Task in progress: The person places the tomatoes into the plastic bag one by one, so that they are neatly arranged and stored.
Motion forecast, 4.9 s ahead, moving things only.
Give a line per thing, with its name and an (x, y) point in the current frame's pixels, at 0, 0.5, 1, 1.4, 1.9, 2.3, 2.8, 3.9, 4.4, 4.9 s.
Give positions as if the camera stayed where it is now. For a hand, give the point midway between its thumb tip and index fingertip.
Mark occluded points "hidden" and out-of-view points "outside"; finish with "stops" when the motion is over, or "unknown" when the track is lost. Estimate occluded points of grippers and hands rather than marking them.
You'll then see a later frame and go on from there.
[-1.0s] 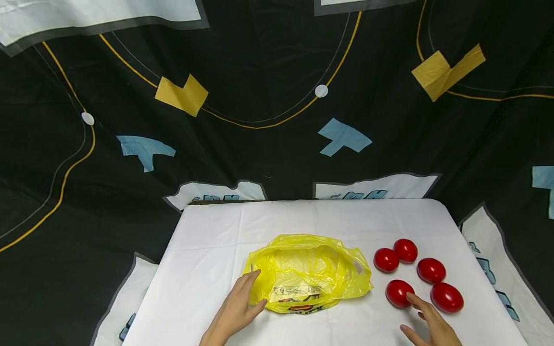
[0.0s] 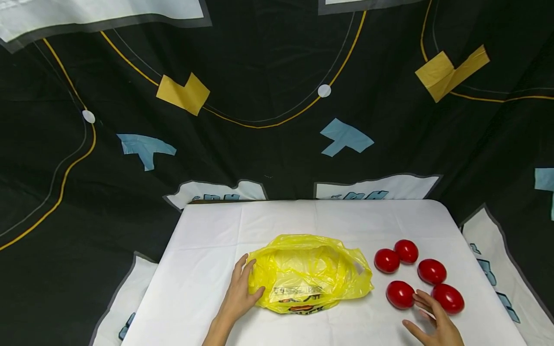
red tomato: (401, 294) (401, 294) (401, 294) (401, 294) (400, 294) (400, 294) (400, 297) (372, 289) (338, 283) (316, 273)
right hand: (399, 304) (404, 302) (403, 302) (397, 299) (393, 291) (392, 289) (391, 293) (362, 283) (330, 279) (307, 270)

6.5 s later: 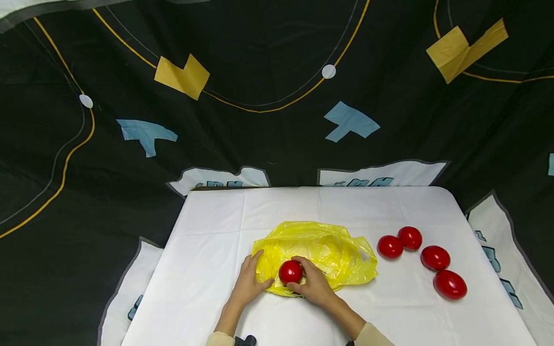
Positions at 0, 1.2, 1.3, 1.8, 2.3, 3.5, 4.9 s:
red tomato: (450, 284) (450, 284) (450, 284) (450, 284) (450, 284) (450, 286) (413, 283)
right hand: (282, 270) (299, 268) (303, 268) (336, 273) (413, 271) (442, 283) (404, 280)

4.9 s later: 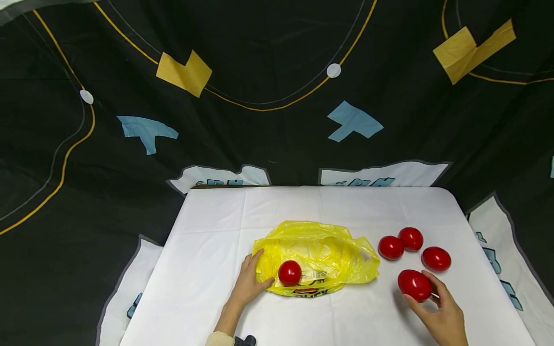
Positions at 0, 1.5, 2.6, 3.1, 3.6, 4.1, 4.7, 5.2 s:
red tomato: (415, 284) (362, 284) (334, 272) (323, 266) (321, 268) (314, 273) stops
right hand: (405, 281) (352, 281) (326, 270) (315, 264) (312, 265) (306, 270) (305, 270) (312, 268)

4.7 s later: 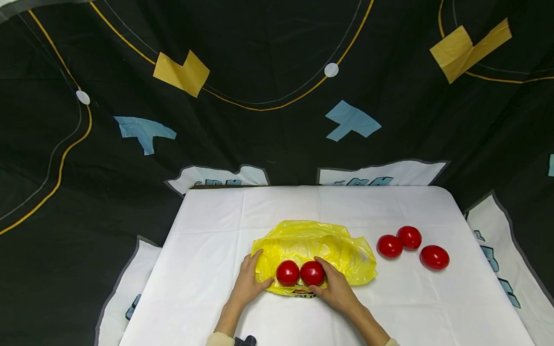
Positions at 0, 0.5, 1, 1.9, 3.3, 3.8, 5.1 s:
right hand: (304, 270) (311, 268) (319, 268) (387, 271) (435, 265) (433, 261) (430, 258)

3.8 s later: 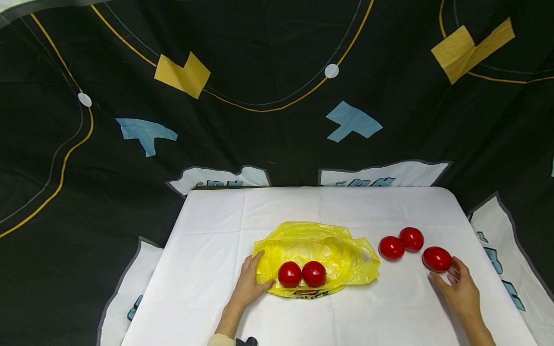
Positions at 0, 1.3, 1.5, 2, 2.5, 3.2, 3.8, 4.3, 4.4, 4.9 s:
red tomato: (437, 259) (436, 261) (436, 264) (438, 273) (443, 275) (400, 267) (361, 267) (349, 267) (346, 267) (340, 270)
right hand: (436, 262) (432, 259) (432, 262) (434, 269) (439, 272) (392, 265) (354, 266) (342, 266) (340, 266) (332, 268)

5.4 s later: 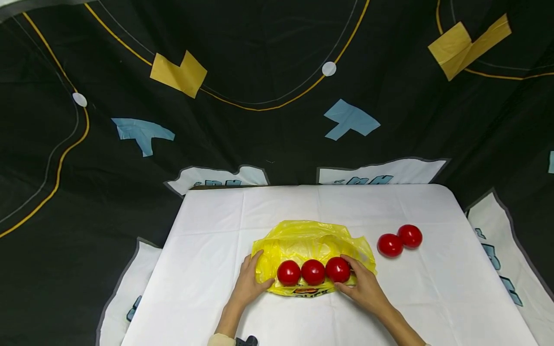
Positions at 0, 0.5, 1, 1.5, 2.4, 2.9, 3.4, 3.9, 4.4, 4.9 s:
right hand: (330, 268) (330, 269) (331, 268) (331, 267) (350, 265) (386, 258) (407, 250) (414, 245) (412, 243) (408, 242)

